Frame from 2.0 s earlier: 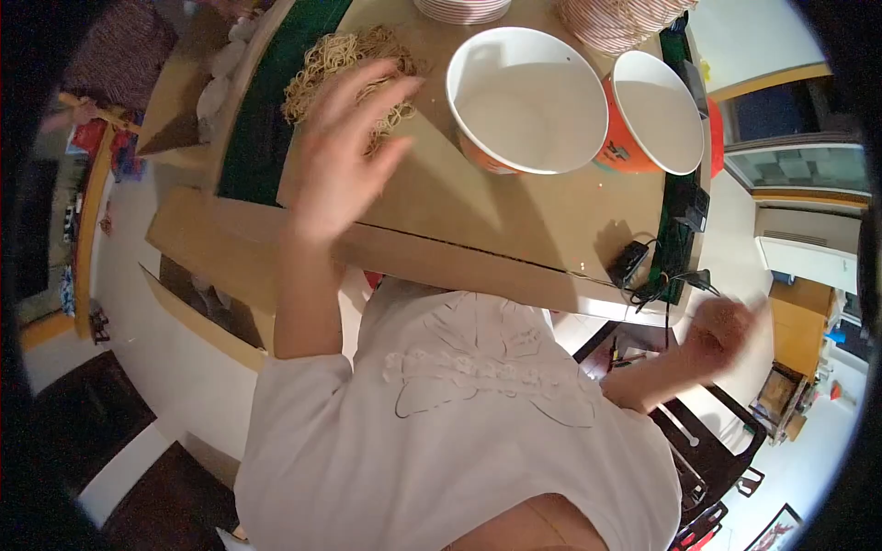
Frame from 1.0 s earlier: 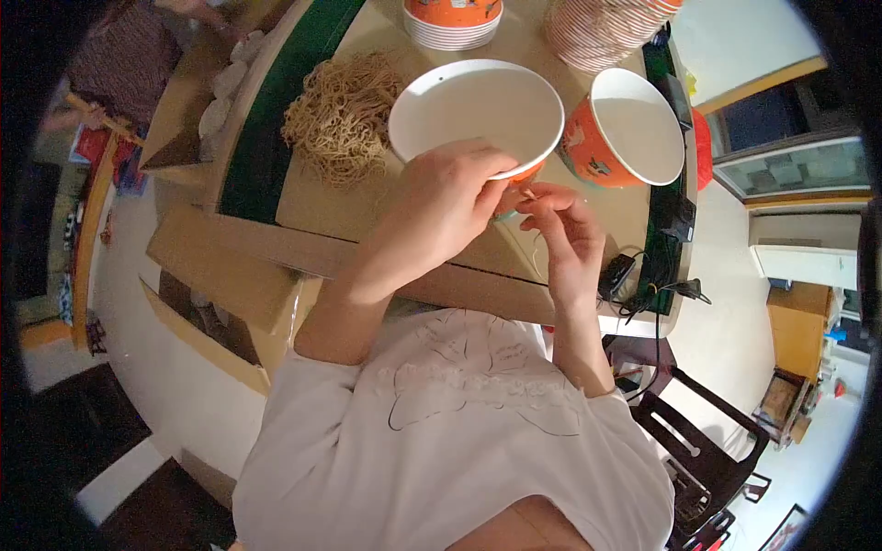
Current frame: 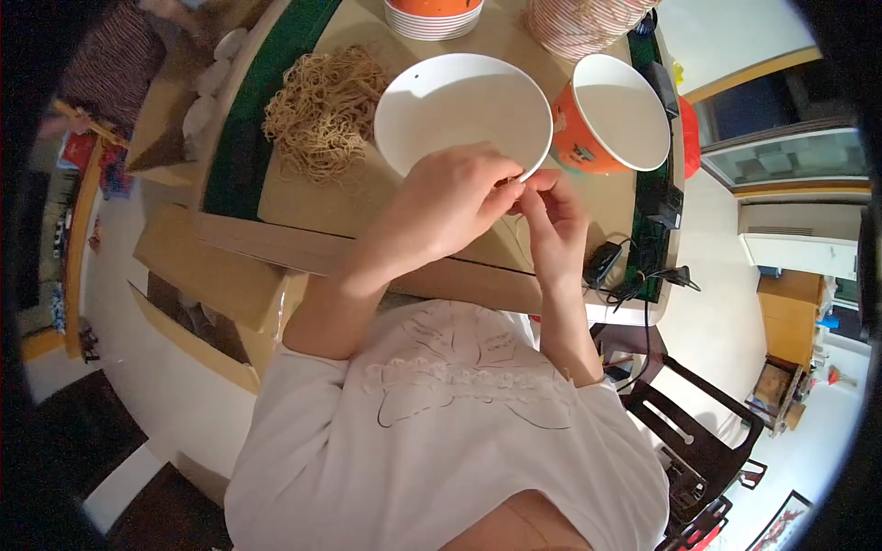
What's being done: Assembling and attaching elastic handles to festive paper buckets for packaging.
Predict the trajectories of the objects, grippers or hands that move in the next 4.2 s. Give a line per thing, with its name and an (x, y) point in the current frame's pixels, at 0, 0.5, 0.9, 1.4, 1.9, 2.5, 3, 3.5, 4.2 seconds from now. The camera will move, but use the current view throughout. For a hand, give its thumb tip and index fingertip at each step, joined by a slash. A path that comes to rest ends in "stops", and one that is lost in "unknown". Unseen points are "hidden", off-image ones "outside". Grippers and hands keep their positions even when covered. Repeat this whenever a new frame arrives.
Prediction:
orange paper bucket with white interior: (463, 124) (452, 130) (441, 132) (439, 138) (462, 167) (440, 157) (445, 150) (451, 137) (449, 142)
tan elastic string: (518, 231) (516, 235) (507, 182) (513, 193) (515, 233) (435, 267) (427, 270) (437, 245) (451, 209)
left hand: (503, 189)/(514, 174) (503, 177)/(499, 174) (486, 167)/(484, 160) (499, 176)/(485, 180) (551, 185)/(538, 210) (516, 173)/(507, 186) (512, 205)/(498, 199) (507, 194)/(507, 189) (508, 168)/(511, 180)
right hand: (522, 187)/(520, 186) (520, 191)/(514, 190) (521, 181)/(513, 188) (521, 201)/(517, 205) (489, 271)/(490, 260) (522, 189)/(522, 156) (524, 171)/(525, 162) (526, 170)/(527, 167) (516, 191)/(516, 170)

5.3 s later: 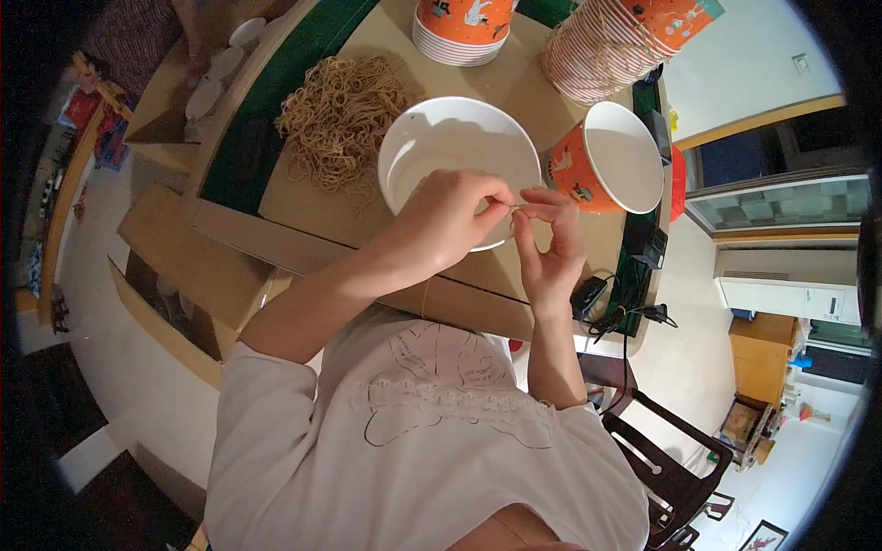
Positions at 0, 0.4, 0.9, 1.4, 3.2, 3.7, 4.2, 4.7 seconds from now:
orange paper bucket with white interior: (460, 168) (469, 176) (467, 180) (461, 200) (460, 191) (455, 181) (481, 209) (512, 175)
tan elastic string: (511, 207) (515, 216) (515, 225) (519, 218) hidden (575, 251) (559, 222) (491, 235)
left hand: (503, 208)/(509, 199) (503, 206)/(504, 200) (505, 213)/(505, 209) (510, 216)/(510, 212) (560, 262)/(554, 265) (585, 242)/(581, 244) (541, 249)/(530, 254) (480, 284)/(476, 279)
right hand: (515, 219)/(526, 208) (515, 231)/(530, 211) (518, 238)/(525, 229) (518, 228)/(523, 223) (534, 262)/(537, 251) (525, 261)/(531, 243) (546, 179)/(551, 161) (525, 112)/(511, 92)

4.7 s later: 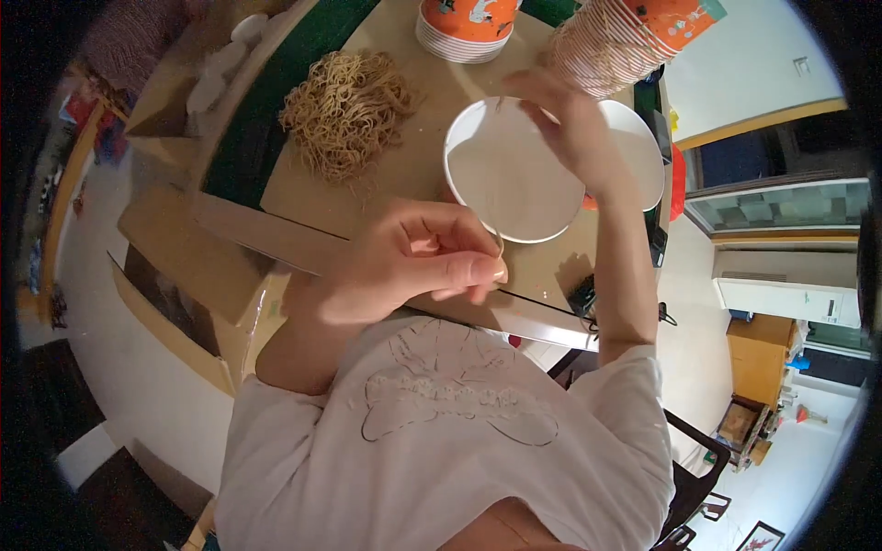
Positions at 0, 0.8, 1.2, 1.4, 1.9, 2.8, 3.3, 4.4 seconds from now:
orange paper bucket with white interior: (514, 171) (511, 173) (511, 173) (511, 173) (511, 173) (480, 159) (495, 163) (499, 172)
tan elastic string: (496, 231) (487, 219) (484, 218) (496, 227) (496, 228) (536, 264) (567, 228) (460, 163)
left hand: (485, 281)/(481, 275) (479, 306)/(479, 302) (483, 303)/(480, 302) (493, 309)/(492, 308) (485, 303)/(486, 302) (509, 184)/(511, 173) (529, 222)/(527, 214) (533, 233)/(537, 221)
right hand: (527, 108)/(513, 88) (496, 308)/(484, 295) (525, 304)/(519, 281) (510, 296)/(502, 285) (529, 289)/(521, 276) (624, 317)/(636, 291) (564, 252)/(577, 224) (545, 237)/(546, 236)

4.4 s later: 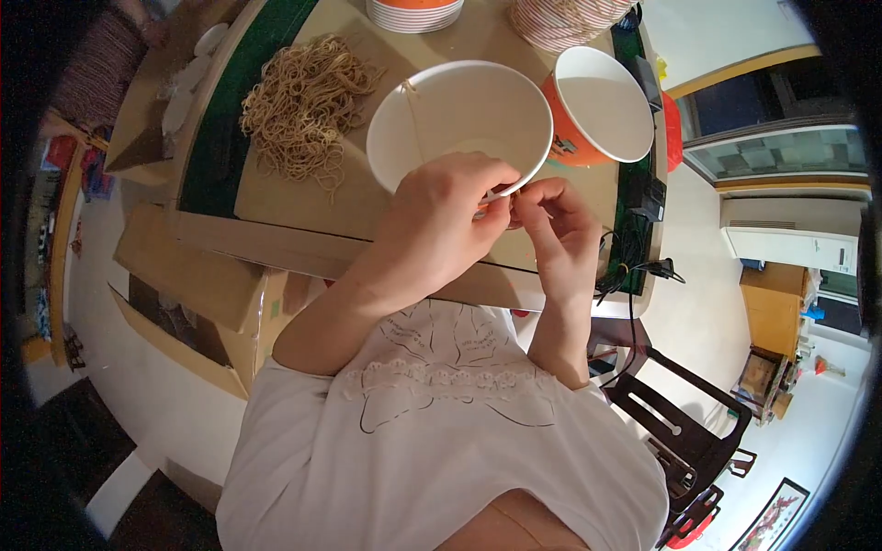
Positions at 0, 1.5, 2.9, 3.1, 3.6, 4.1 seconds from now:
orange paper bucket with white interior: (460, 138) (479, 152) (463, 150) (445, 159) (446, 166) (445, 168)
tan elastic string: (418, 135) (446, 140) (424, 137) (395, 127) (388, 140) (389, 151)
left hand: (504, 199)/(507, 185) (510, 188)/(510, 179) (489, 266)/(484, 253) (492, 208)/(500, 205) (483, 240)/(486, 232) (494, 236)/(492, 227)
right hand: (521, 201)/(523, 200) (544, 214)/(546, 202) (506, 222)/(508, 216) (499, 237)/(499, 225) (511, 218)/(509, 215) (509, 216)/(506, 211)

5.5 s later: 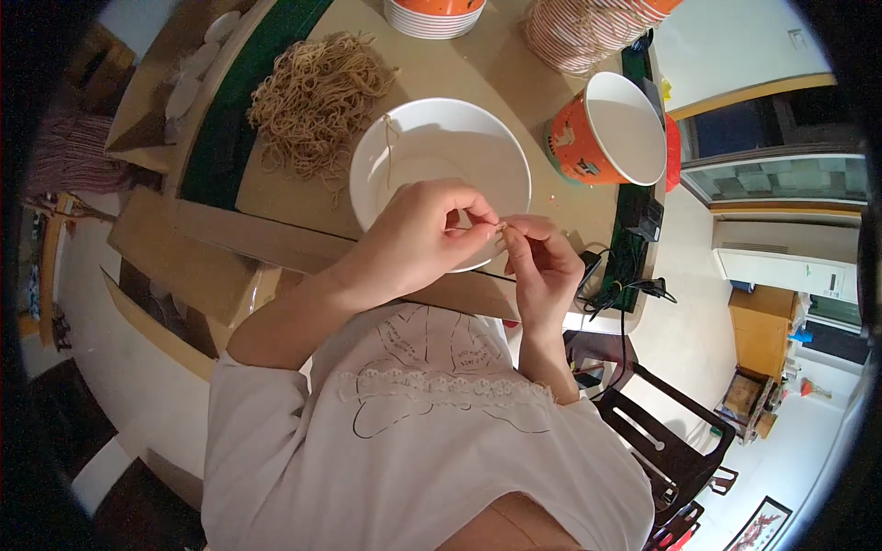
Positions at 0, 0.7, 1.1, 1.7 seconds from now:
left hand: (490, 232)/(487, 228) (486, 219)/(493, 210) (489, 227)/(495, 215) (491, 215)/(490, 209)

